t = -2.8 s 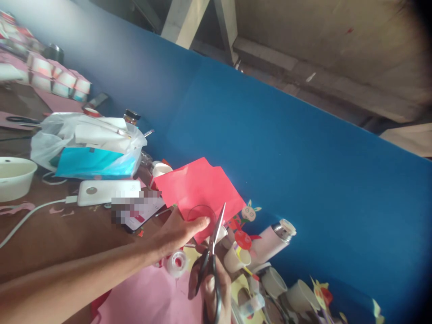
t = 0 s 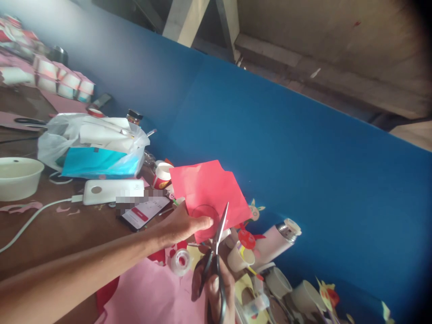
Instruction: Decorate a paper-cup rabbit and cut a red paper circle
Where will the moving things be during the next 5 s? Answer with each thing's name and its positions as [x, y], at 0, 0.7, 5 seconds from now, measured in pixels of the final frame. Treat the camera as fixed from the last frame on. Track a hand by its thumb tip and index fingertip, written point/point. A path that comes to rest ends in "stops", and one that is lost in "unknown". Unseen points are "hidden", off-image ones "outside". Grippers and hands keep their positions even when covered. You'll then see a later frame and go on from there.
right hand: [213, 280]/[197, 253] [213, 282]/[197, 253] [207, 281]/[188, 255]

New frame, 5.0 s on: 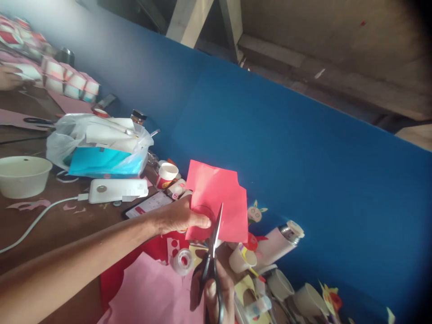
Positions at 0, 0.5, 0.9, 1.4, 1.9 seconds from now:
right hand: [211, 281]/[191, 254] [207, 266]/[209, 247] [216, 272]/[202, 250] [215, 281]/[196, 255] [214, 281]/[197, 254]

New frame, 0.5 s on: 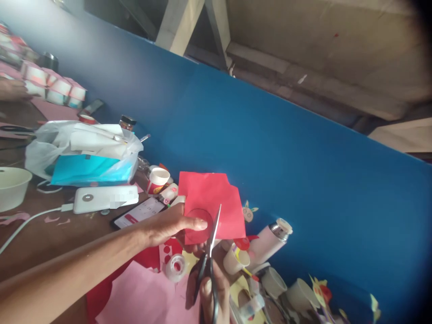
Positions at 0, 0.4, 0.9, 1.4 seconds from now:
right hand: [198, 269]/[200, 250] [206, 275]/[193, 254] [204, 283]/[187, 259] [203, 283]/[188, 259]

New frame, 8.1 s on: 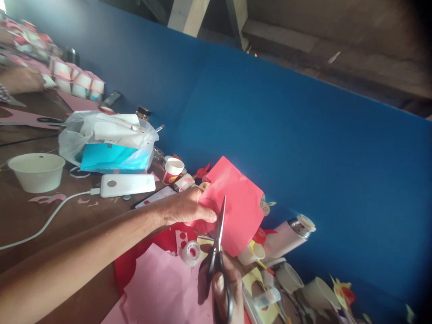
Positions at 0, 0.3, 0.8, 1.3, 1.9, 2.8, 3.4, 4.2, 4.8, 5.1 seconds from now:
red paper sheet: [231, 203] [230, 204] [230, 204] [240, 210] [238, 212] [238, 211] [238, 211] [236, 214] stops
left hand: [216, 219]/[217, 211] [212, 218]/[213, 209] [217, 218]/[217, 213] [223, 214]/[216, 215] [221, 214]/[211, 219] [221, 216]/[215, 220] [222, 217]/[216, 217] [222, 213]/[219, 215] [219, 213]/[218, 211] [218, 213]/[217, 211]

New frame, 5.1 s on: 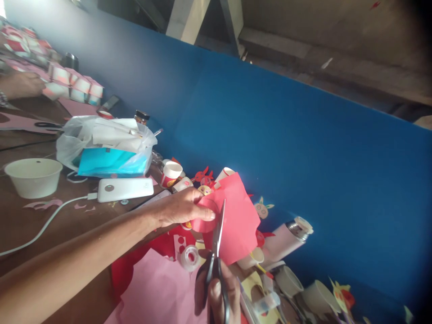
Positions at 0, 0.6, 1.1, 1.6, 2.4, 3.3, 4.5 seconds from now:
red paper sheet: [231, 217] [233, 219] [230, 219] [232, 219] [236, 220] [240, 228] [242, 229]
left hand: [216, 217]/[215, 215] [216, 219]/[211, 220] [215, 220]/[210, 220] [215, 220]/[208, 220] [225, 218]/[219, 221] [229, 216]/[224, 219] [227, 221]/[224, 226]
right hand: [213, 281]/[198, 257] [215, 282]/[197, 257] [205, 270]/[205, 250] [210, 273]/[198, 257] [218, 277]/[199, 255] [231, 241]/[230, 229] [219, 272]/[197, 251]

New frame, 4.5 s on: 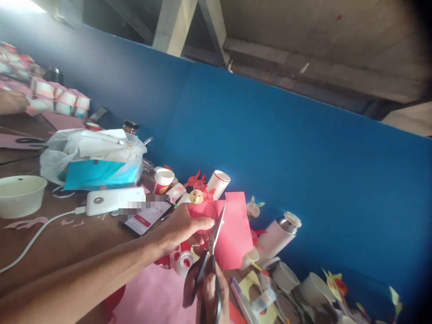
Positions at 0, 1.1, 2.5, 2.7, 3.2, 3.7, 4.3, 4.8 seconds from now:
red paper sheet: [229, 229] [228, 231] [229, 237] [229, 238] [227, 239] [222, 238] [220, 235] [225, 237]
black-handled scissors: [210, 253] [210, 253] [211, 255] [211, 255] [207, 252] [202, 250] [201, 249] [203, 252]
left hand: [216, 222]/[213, 228] [214, 223]/[212, 228] [214, 226]/[210, 228] [214, 226]/[211, 229] [212, 224]/[210, 227] [204, 225]/[205, 230] [205, 218]/[203, 225] [208, 221]/[207, 226]
right hand: [209, 273]/[188, 255] [207, 274]/[189, 260] [210, 273]/[191, 279] [210, 272]/[190, 277] [209, 271]/[189, 257] [207, 267]/[190, 254] [202, 268]/[187, 256] [206, 273]/[188, 257]

